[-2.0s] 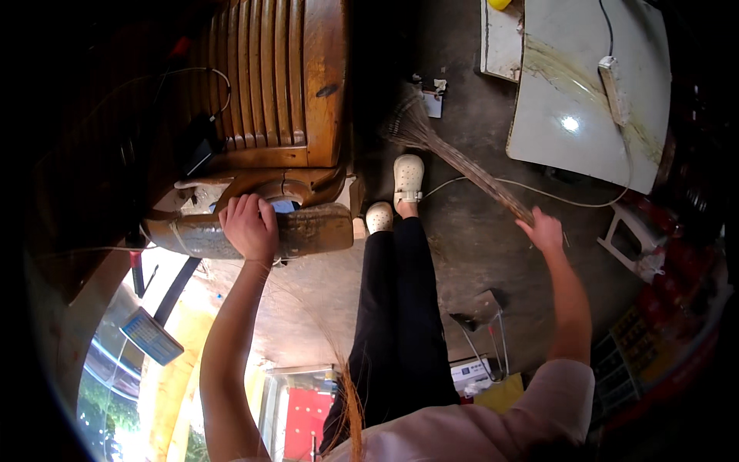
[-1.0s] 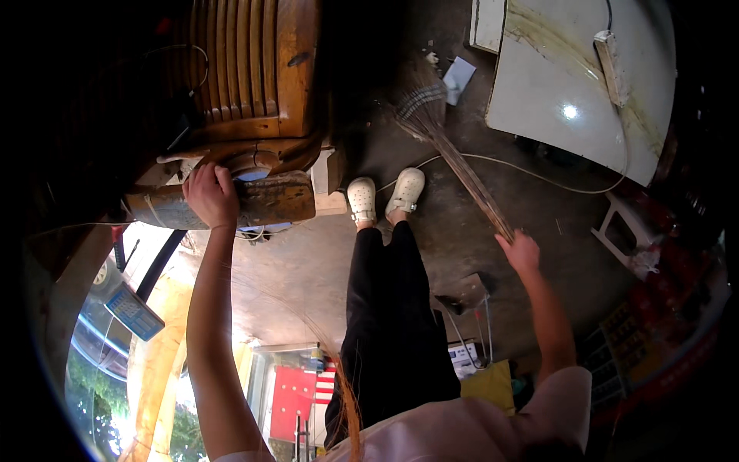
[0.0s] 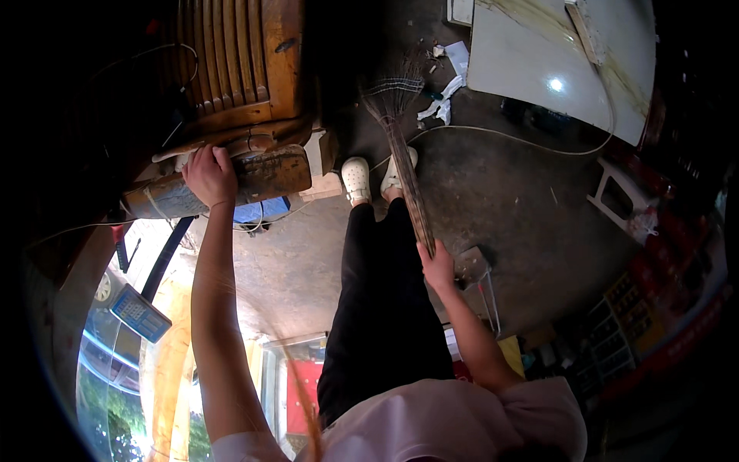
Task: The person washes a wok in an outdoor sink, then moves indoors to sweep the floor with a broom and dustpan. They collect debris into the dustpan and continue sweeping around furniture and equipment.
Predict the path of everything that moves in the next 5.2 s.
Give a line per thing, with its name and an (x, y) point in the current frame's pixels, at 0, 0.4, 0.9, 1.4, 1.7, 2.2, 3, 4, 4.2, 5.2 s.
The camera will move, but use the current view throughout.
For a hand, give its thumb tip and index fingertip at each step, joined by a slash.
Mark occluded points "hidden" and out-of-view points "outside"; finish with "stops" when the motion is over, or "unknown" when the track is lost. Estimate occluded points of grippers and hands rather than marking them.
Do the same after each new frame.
straw broom: (400, 150) (366, 135) (359, 139) (366, 141) (386, 141) (380, 127) (385, 86) (415, 154) (426, 175) (433, 147)
green-handled screwdriver: (427, 92) (427, 92) (415, 88) (461, 121) (527, 160) (535, 56) stops
flat white card: (458, 59) (458, 59) (458, 59) (458, 59) (458, 59) (458, 59) (458, 59) (458, 59) (458, 59) (477, 121)
left hand: (216, 148)/(216, 152) (229, 140)/(221, 129) (426, 106)/(429, 98) (451, 131)/(459, 125) (514, 167)/(540, 159) (515, 95)/(541, 77) (239, 161)/(234, 156) (240, 157)/(234, 153) (240, 158)/(234, 154) (237, 142)/(231, 139)
right hand: (419, 242)/(428, 241) (393, 217)/(406, 205) (382, 219)/(391, 211) (382, 208)/(391, 199) (405, 225)/(416, 211) (428, 203)/(436, 186) (445, 117)/(450, 103) (442, 239)/(450, 236) (445, 280)/(451, 273) (415, 197)/(410, 200)

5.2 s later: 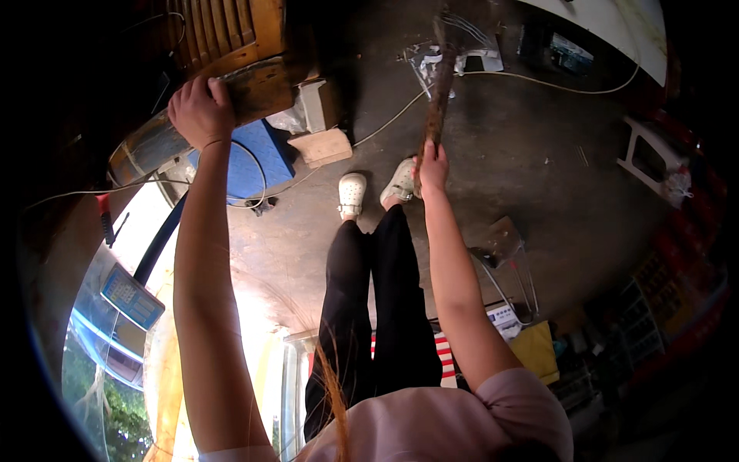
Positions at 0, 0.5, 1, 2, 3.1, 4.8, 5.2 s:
straw broom: (443, 81) (371, 130) (464, 145) (491, 155) (411, 93) (462, 163) (454, 149)
crumpled white paper strip: (452, 46) (452, 46) (452, 46) (452, 46) (437, 48) (524, 166) (524, 166)
flat white card: (490, 55) (477, 91) (476, 91) (475, 90) (496, 165) stops
silver plastic wrapper: (425, 69) (423, 75) (427, 77) (429, 76) (344, 57) hidden hidden
long white power cable: (491, 73) (491, 73) (491, 73) (491, 73) (422, 9) (434, 17) (434, 17)
right hand: (430, 140)/(424, 145) (400, 226)/(416, 207) (462, 257)/(478, 244) (479, 253)/(472, 257) (452, 172)/(460, 164) (441, 236)/(436, 241) (438, 229)/(435, 232)

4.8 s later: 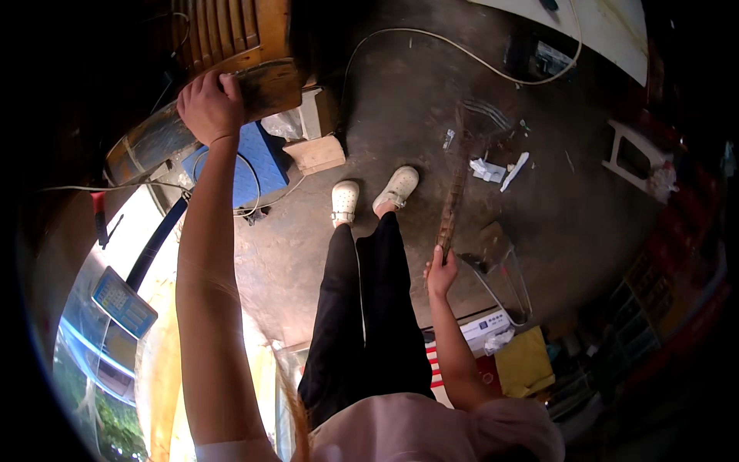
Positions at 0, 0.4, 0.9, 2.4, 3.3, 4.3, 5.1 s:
straw broom: (461, 167) (452, 154) (498, 139) (418, 215) (427, 225) (441, 220) (447, 169)
left hand: (223, 74)/(219, 73) (220, 64)/(215, 68) (309, 151)/(304, 136) (354, 307)/(353, 303) (346, 322)/(345, 318) (341, 330)/(341, 327) (308, 290)/(310, 286)
right hand: (440, 238)/(435, 244) (437, 232)/(433, 236) (493, 196)/(489, 201) (467, 266)/(470, 251) (501, 265)/(496, 259) (479, 270)/(478, 268) (470, 248)/(474, 237)

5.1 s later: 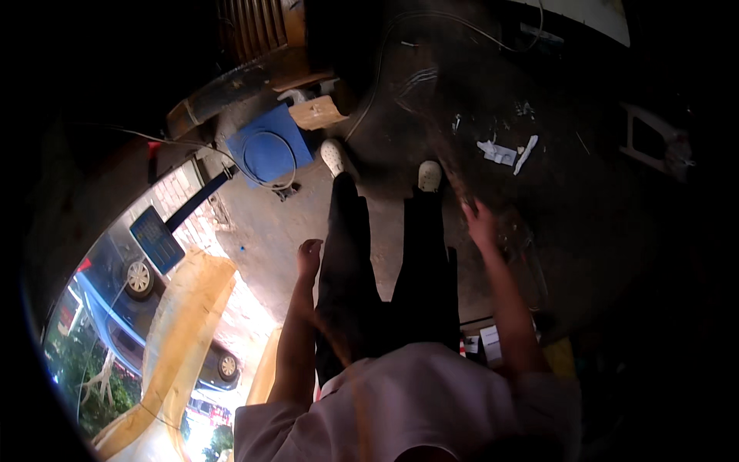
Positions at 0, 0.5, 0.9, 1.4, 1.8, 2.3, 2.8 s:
straw broom: (439, 133) (481, 192) (427, 149) (502, 205) (438, 194) (441, 169) (496, 193)
left hand: (317, 243)/(320, 241) (283, 236)/(286, 236) (306, 266)/(309, 264) (324, 262)/(325, 260) (311, 255)/(314, 254) (282, 234)/(285, 235) (307, 225)/(310, 225)
right hand: (465, 205)/(471, 197) (466, 262)/(472, 261) (456, 216)/(462, 215) (506, 278)/(512, 273) (460, 280)/(469, 270) (444, 255)/(457, 246) (473, 260)/(483, 255)

